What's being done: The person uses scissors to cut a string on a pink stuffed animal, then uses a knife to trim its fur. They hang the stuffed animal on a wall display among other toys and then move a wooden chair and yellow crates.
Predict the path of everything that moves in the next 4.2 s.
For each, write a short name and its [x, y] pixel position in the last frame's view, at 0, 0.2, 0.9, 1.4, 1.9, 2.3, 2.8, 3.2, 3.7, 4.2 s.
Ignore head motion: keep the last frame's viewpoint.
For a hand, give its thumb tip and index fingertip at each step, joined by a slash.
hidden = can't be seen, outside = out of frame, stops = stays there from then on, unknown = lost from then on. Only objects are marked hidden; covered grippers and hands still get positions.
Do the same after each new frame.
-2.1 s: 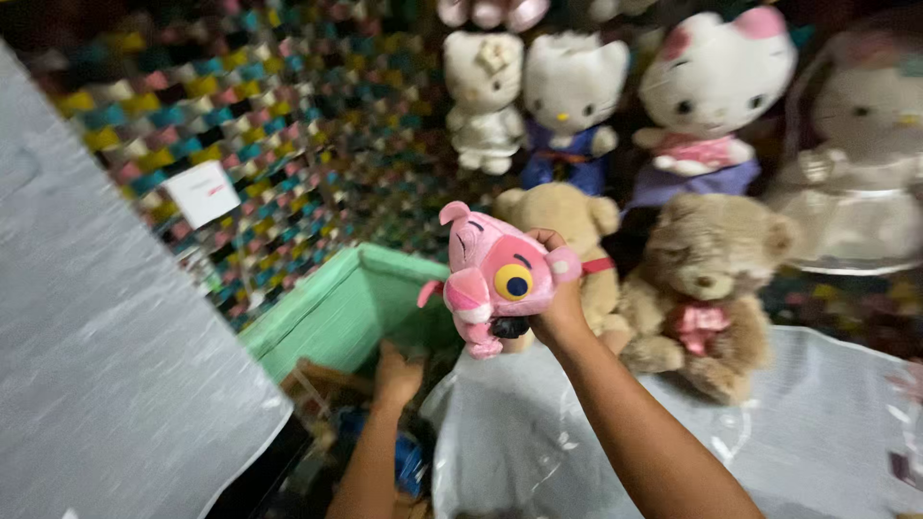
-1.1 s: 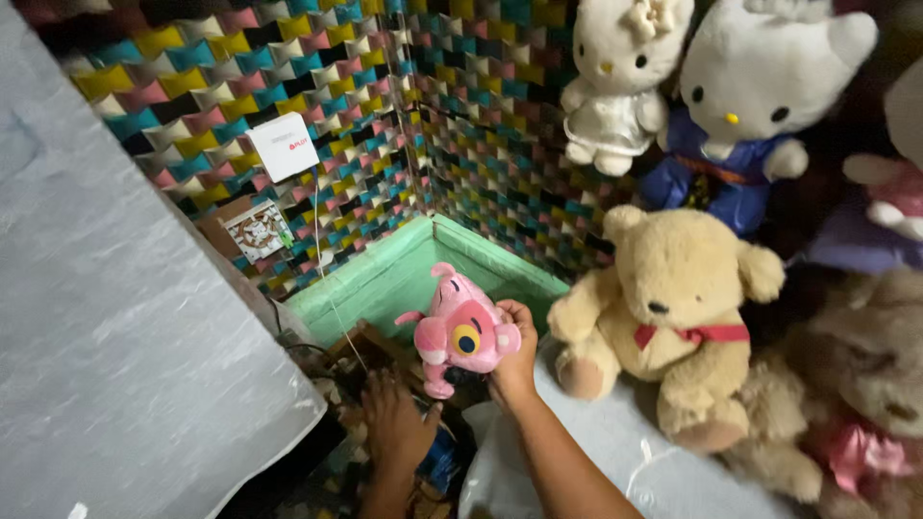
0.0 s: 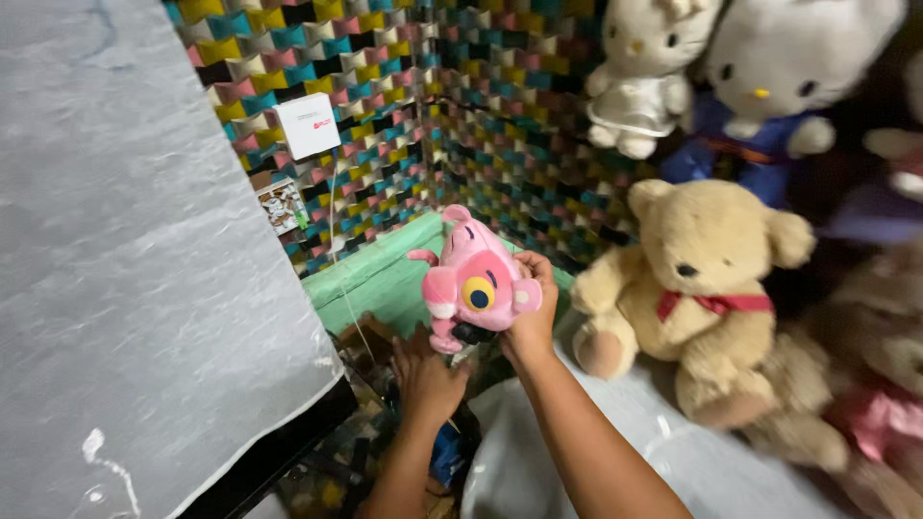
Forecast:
winking Pink Panther plush: [476, 283] [493, 299] outside outside outside outside outside outside outside outside
left hand: [471, 363]/[420, 325] [491, 358]/[455, 313] [681, 420]/[635, 352] outside outside outside outside [845, 2]/[871, 13] outside outside
right hand: [514, 262]/[516, 259] [538, 279]/[542, 275] outside outside outside outside outside outside outside outside

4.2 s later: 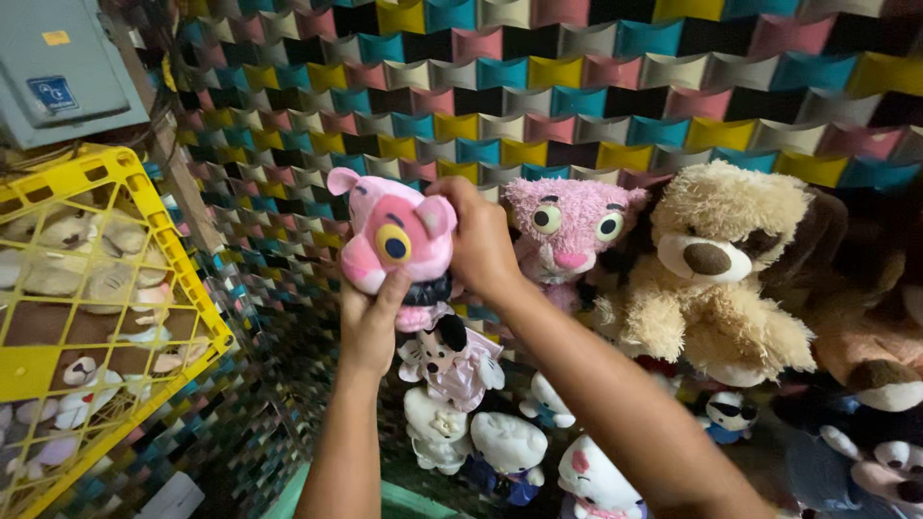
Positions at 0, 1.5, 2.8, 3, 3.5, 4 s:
winking Pink Panther plush: [398, 242] [408, 216] [443, 235] [446, 230] [445, 237] [440, 242]
left hand: [405, 269]/[381, 231] [424, 253]/[402, 212] [408, 194]/[421, 188] [421, 177]/[429, 160] [429, 149]/[429, 123] [424, 146]/[423, 127]
right hand: [422, 221]/[433, 194] [439, 180]/[435, 173] [473, 192]/[474, 189] [475, 192]/[475, 185] [473, 192]/[476, 185] [466, 188]/[470, 182]

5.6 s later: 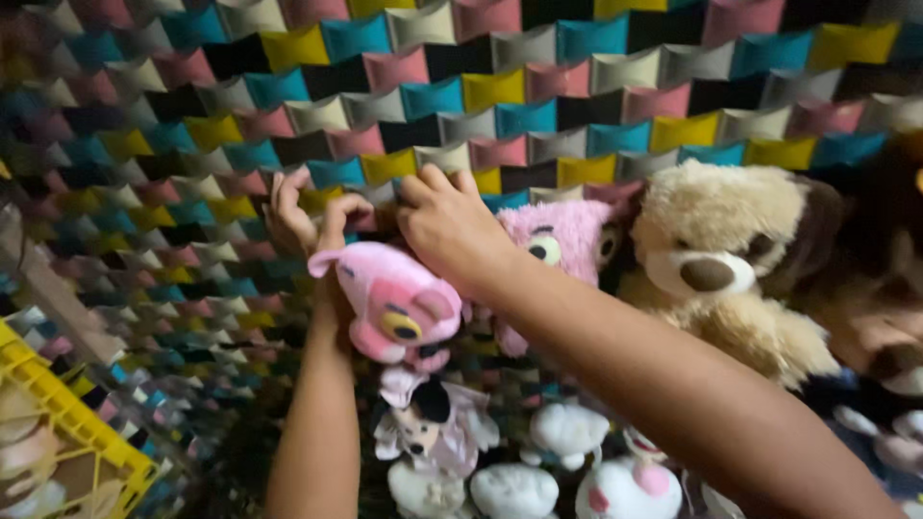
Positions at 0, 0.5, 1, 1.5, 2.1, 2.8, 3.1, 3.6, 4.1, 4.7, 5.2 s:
winking Pink Panther plush: [395, 306] [400, 293] [403, 297] [400, 305] [393, 311] [393, 306] [396, 311] [393, 313] [390, 314] [398, 314] [432, 288]
left hand: [367, 212]/[357, 207] [361, 189]/[315, 169] [373, 200]/[357, 190] [364, 199]/[353, 197] [381, 215]/[372, 211] [378, 214]/[354, 189] [379, 216]/[315, 171] [369, 217]/[321, 176] [373, 228]/[366, 221] [353, 239]/[345, 227] [449, 311]/[351, 251]
right hand: [412, 241]/[412, 233] [417, 231]/[418, 227] [418, 226]/[421, 228] [402, 229]/[399, 225] [400, 233]/[404, 231] [403, 235]/[409, 237] [405, 237]/[411, 238] [400, 234]/[404, 230] [401, 232]/[407, 229] [404, 203]/[398, 197] [473, 362]/[485, 282]

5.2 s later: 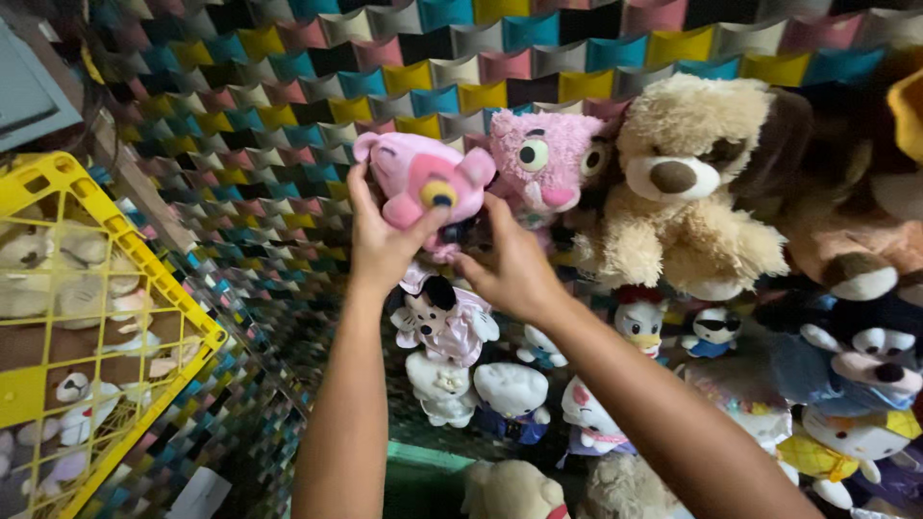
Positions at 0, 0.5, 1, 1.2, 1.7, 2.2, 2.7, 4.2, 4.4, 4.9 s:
winking Pink Panther plush: [427, 187] [391, 180] [422, 145] [429, 164] [433, 187] [412, 196] [412, 196] hidden hidden hidden
left hand: [443, 213]/[371, 153] [407, 217]/[308, 165] [453, 186]/[374, 138] [460, 201]/[378, 151] [478, 221]/[373, 186] [396, 228]/[351, 208] [554, 239]/[550, 202] [847, 505]/[854, 467] outside outside
right hand: [455, 256]/[476, 192] [434, 268]/[454, 194] [459, 293]/[469, 227] [486, 321]/[492, 266] [523, 332]/[537, 275] [555, 340]/[565, 294] [623, 337]/[631, 300] [798, 470]/[823, 460] outside/[911, 517] outside

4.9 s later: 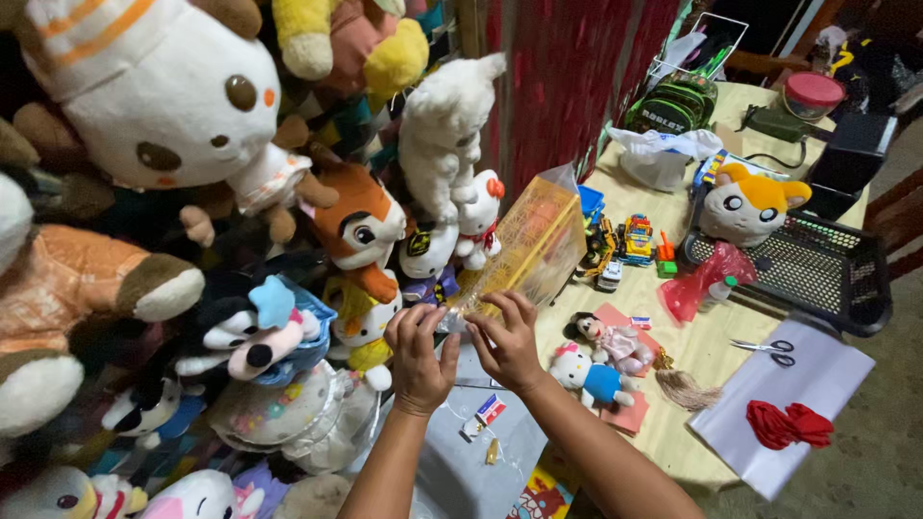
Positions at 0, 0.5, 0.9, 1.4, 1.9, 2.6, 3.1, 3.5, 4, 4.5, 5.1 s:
left hand: [457, 333]/[441, 308] [455, 350]/[430, 313] [465, 350]/[441, 316] [448, 344]/[426, 319] [506, 432]/[482, 418] [637, 447]/[609, 437] [789, 419]/[764, 398] [847, 424]/[825, 399] [887, 431]/[859, 404] outside/[914, 377] outside/[914, 289]
right hand: [472, 326]/[470, 315] [447, 351]/[459, 299] [452, 354]/[458, 309] [430, 354]/[423, 329] [482, 449]/[468, 427] [636, 472]/[637, 433] [778, 448]/[781, 413] [835, 457]/[847, 426] [862, 471]/[866, 436] outside outside

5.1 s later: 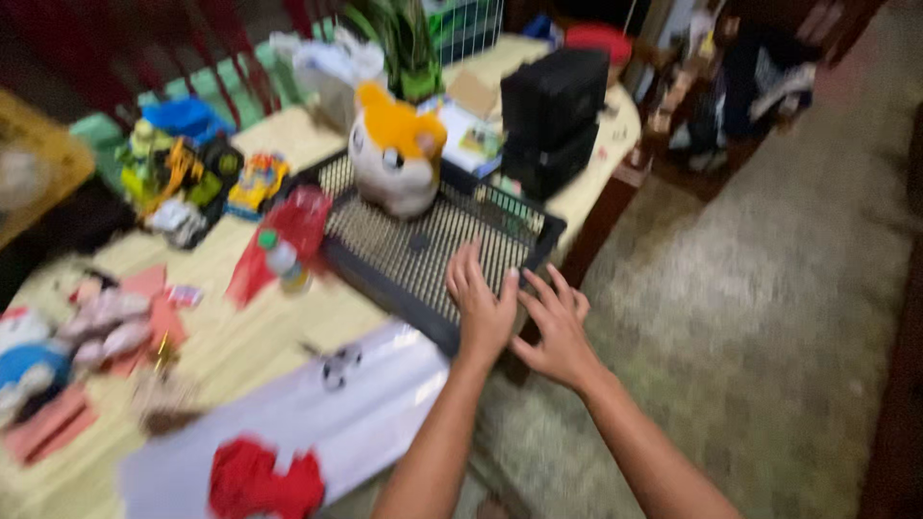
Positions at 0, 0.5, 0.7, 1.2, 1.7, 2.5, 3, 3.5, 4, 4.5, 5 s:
carved wooden chair: [603, 213] [603, 213] [638, 158] [631, 183] [641, 203] [689, 332] [732, 422] [753, 512] outside outside outside
left hand: [514, 275]/[476, 242] [627, 198]/[590, 171] [634, 190]/[590, 176] [626, 183]/[589, 194] [648, 209]/[605, 232] [723, 426]/[650, 394] outside/[687, 507] outside outside outside outside
right hand: [511, 336]/[515, 288] [645, 165]/[651, 148] [654, 147]/[654, 131] [701, 84]/[735, 58] [709, 84]/[712, 75] [824, 201]/[787, 178] [899, 286]/[844, 277] outside outside/[887, 471] outside outside/[630, 516]

